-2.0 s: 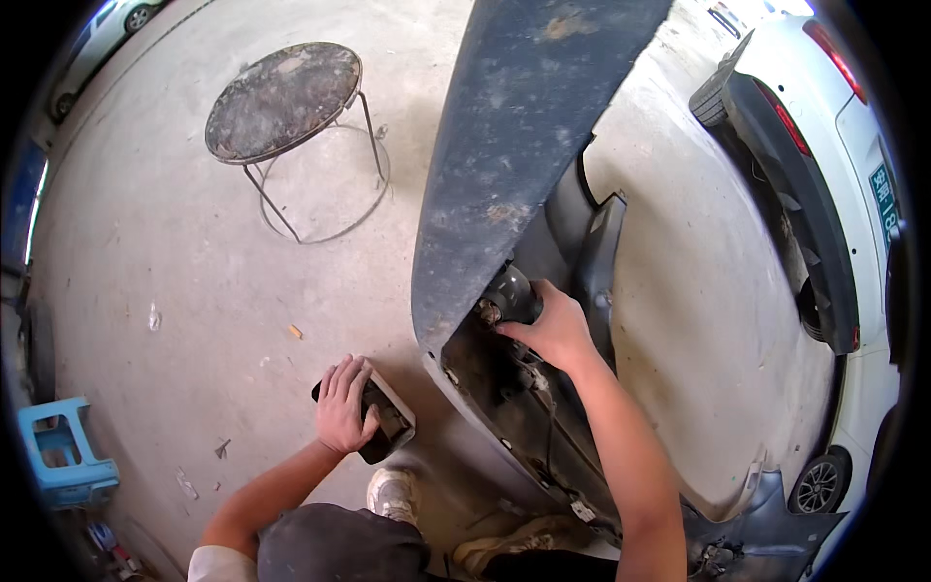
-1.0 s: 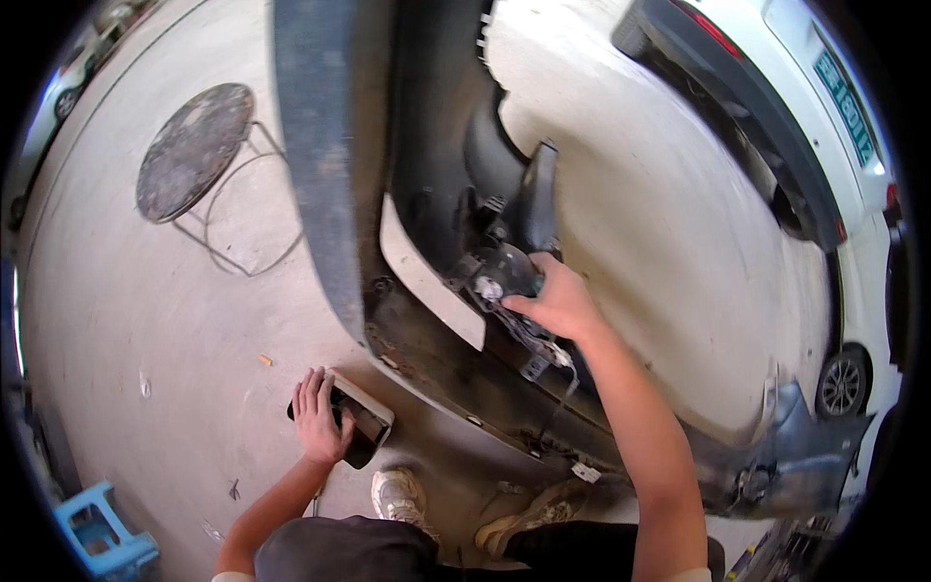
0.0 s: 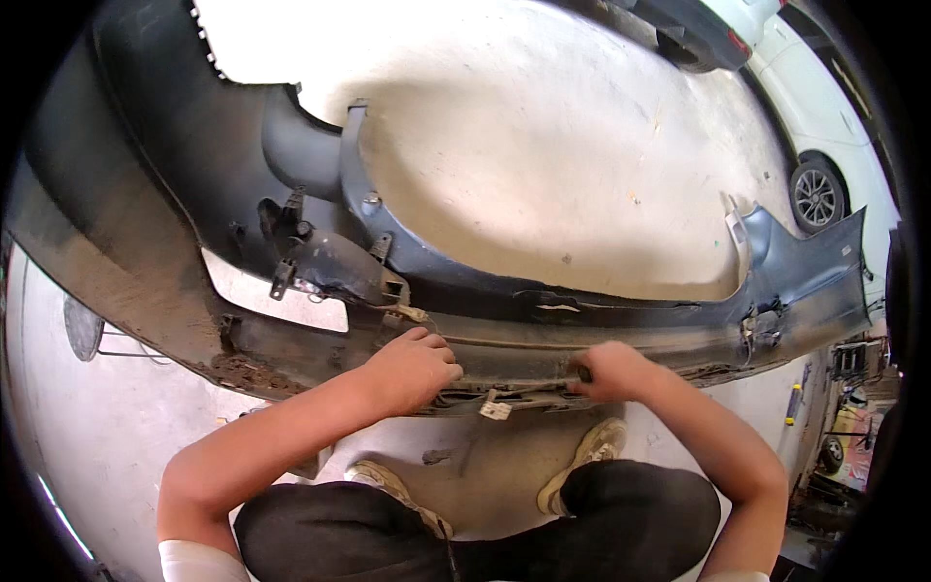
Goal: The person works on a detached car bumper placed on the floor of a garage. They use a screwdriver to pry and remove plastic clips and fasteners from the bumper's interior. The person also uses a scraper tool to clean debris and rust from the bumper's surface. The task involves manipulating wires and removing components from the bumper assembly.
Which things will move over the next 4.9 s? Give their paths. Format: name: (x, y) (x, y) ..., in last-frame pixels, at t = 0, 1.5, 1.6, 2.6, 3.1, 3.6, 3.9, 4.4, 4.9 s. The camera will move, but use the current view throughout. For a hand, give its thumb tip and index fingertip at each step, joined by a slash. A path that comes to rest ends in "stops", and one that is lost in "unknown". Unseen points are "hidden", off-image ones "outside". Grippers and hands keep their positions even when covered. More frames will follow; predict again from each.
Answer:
dark car bumper: (509, 342) (557, 350) (560, 350) (565, 347) (551, 352) (559, 350) (562, 350) (589, 351) (574, 353)
green-handled screwdriver: (583, 372) (713, 357) (729, 355) (655, 401) (653, 403) (648, 409) (646, 408) (675, 397) (701, 416)
wiring harness with connector: (463, 396) (472, 341) (477, 340) (482, 341) (469, 347) (472, 346) (472, 345) (477, 342) (470, 348)
left hand: (432, 388)/(450, 376) (556, 395)/(552, 388) (565, 393)/(557, 384) (571, 382)/(564, 378) (565, 403)/(562, 388) (564, 396)/(555, 393) (562, 395)/(554, 391) (567, 401)/(565, 388) (571, 402)/(569, 390)
right hand: (573, 390)/(581, 374) (677, 364)/(675, 352) (713, 354)/(710, 336) (675, 415)/(669, 403) (664, 423)/(659, 400) (658, 428)/(656, 408) (656, 431)/(653, 408) (690, 411)/(690, 392) (725, 405)/(710, 414)

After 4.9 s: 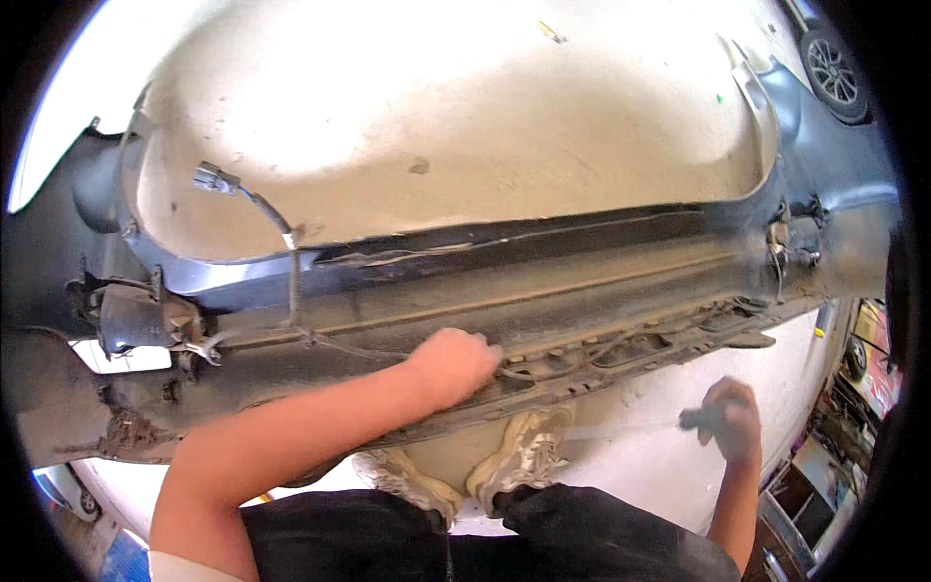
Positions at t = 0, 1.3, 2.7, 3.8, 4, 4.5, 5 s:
dark car bumper: (487, 298) (667, 317) stops
green-handled screwdriver: (688, 419) (618, 451) stops
wiring harness with connector: (308, 336) (344, 391) hidden hidden hidden hidden hidden
left hand: (481, 379)/(479, 359) outside (855, 365)/(850, 357) (855, 374)/(854, 373) (865, 364)/(863, 364) (853, 397)/(850, 395) (853, 423)/(851, 420)
right hand: (730, 410)/(709, 405) (586, 543)/(590, 529) (739, 525)/(735, 523) (801, 483)/(796, 483) (803, 483)/(799, 483) (794, 513)/(791, 514) (799, 488)/(794, 491)

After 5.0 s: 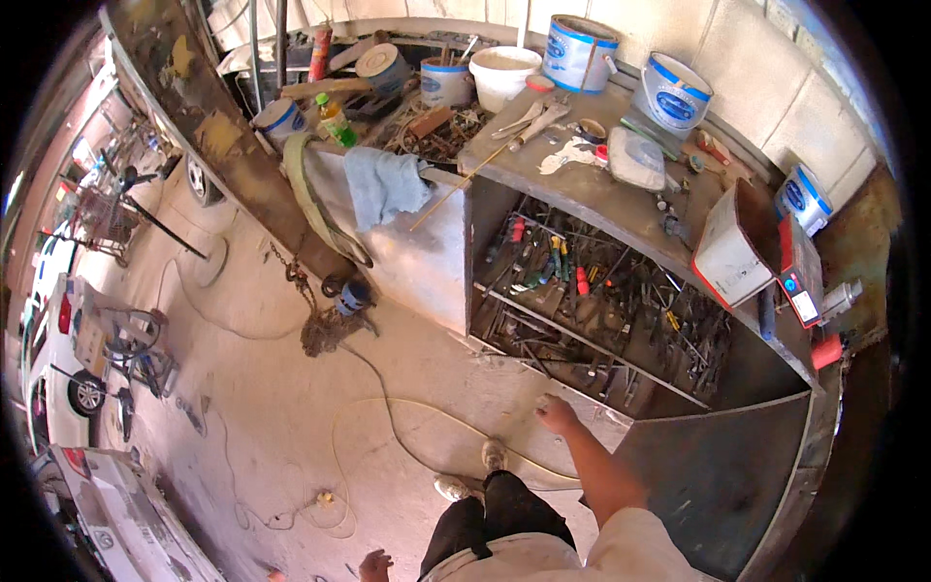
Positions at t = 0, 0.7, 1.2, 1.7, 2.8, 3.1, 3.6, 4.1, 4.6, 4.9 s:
left hand: (381, 557)/(382, 551) (422, 574)/(418, 570) (461, 554)/(457, 556) (488, 569)/(487, 568) outside outside outside outside outside outside
right hand: (534, 410)/(541, 399) (488, 291)/(494, 290) (440, 300)/(446, 304) (427, 345)/(435, 355) outside outside outside outside outside outside

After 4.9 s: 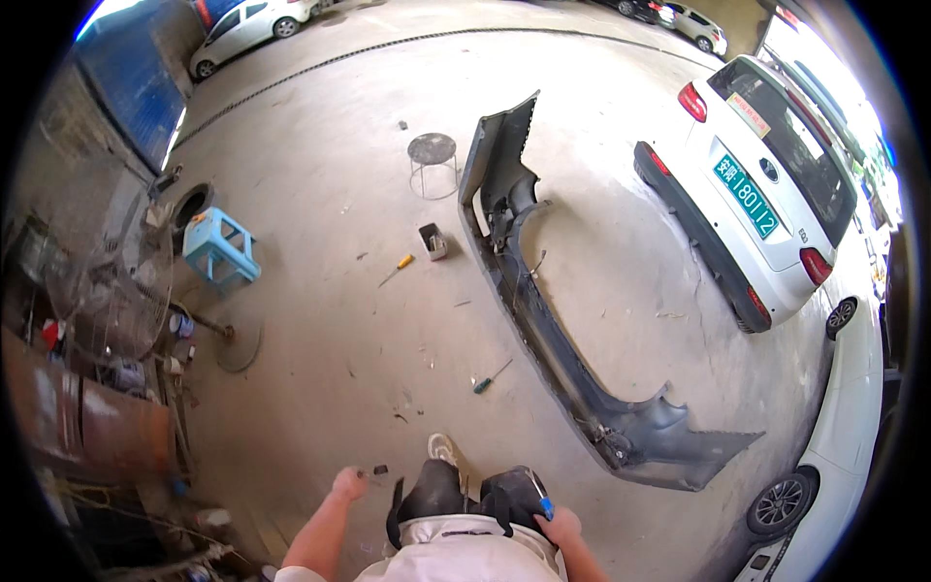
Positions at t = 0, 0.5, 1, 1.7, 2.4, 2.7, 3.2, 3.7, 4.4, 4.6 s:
dark car bumper: (541, 335) (541, 335) (541, 335) (541, 335) (541, 335) (541, 335) (541, 335) (519, 320) stops
blue-handled clip pry tool: (545, 503) (527, 446) (496, 396) (470, 345) (464, 327) (507, 331) (531, 339) (529, 339) (518, 338) (520, 339)
left hand: (365, 475)/(361, 477) (378, 392)/(377, 391) (362, 320)/(358, 322) (418, 293)/(415, 295) (428, 273)/(427, 273) (458, 284)/(459, 284) (510, 315)/(514, 316) (504, 324)/(504, 325) stops
right hand: (534, 516)/(549, 520) (522, 465)/(531, 465) (486, 409)/(498, 416) (463, 348)/(468, 362) (457, 317)/(453, 332) (505, 330)/(503, 341) (533, 338)/(534, 345) (531, 338)/(533, 348) (521, 338)/(522, 347) (522, 338)/(524, 347)

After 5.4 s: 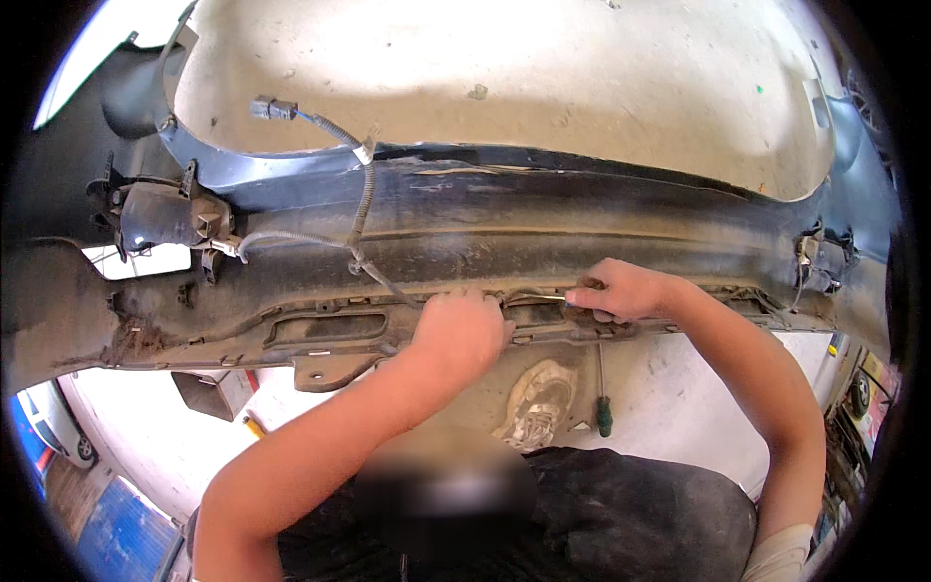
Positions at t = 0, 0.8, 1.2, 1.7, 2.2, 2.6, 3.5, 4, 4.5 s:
dark car bumper: (487, 240) (454, 242) (443, 235) (447, 234) stops
blue-handled clip pry tool: (570, 297) (545, 295) (548, 298) (545, 281) (538, 286) (542, 289) (538, 268) (542, 272) (597, 237)
wiring harness with connector: (358, 262) (325, 307) (315, 321) stops
left hand: (498, 331)/(483, 319) (472, 305)/(455, 304) (454, 282)/(442, 288) (473, 306)/(453, 312) (467, 304)/(451, 302) (449, 284)/(438, 289) (469, 311)/(452, 304) (443, 287)/(432, 269) (440, 282)/(422, 248)
right hand: (567, 299)/(588, 303) (539, 293)/(573, 298) (538, 285)/(571, 313) (542, 300)/(566, 277) (533, 291)/(565, 280) (533, 280)/(569, 305) (532, 286)/(563, 264) (524, 261)/(560, 273) (602, 238)/(631, 230)

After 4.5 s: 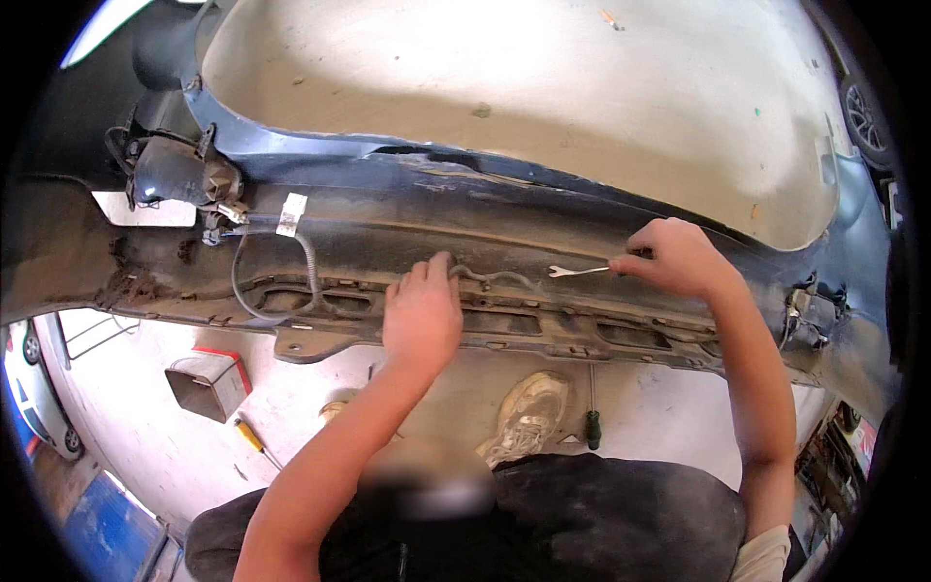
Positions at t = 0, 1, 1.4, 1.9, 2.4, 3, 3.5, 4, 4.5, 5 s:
dark car bumper: (473, 244) (534, 253) (544, 249) (559, 250) (553, 246) (564, 258) (552, 261) (564, 269) (565, 267) (556, 267)
blue-handled clip pry tool: (611, 268) (727, 348) (759, 352) (660, 416) (667, 423) (717, 344) (689, 314) (682, 318) stops
wiring harness with connector: (319, 304) (324, 292) (336, 289) (316, 294) (313, 292) (324, 300) (319, 312) (335, 314) (336, 310) (325, 312)
left hand: (454, 287)/(442, 251) (592, 309)/(593, 304) (601, 310)/(599, 306) (615, 321)/(616, 304) (629, 325)/(630, 307) (614, 317)/(608, 305) (617, 314)/(612, 309) stops
right hand: (617, 270)/(643, 266) (729, 358)/(732, 371) (755, 363)/(771, 367) (649, 413)/(663, 407) (665, 425)/(672, 419) (727, 357)/(725, 350) (701, 313)/(703, 313) (692, 318)/(694, 316) (688, 313)/(697, 331) (695, 318)/(696, 320)

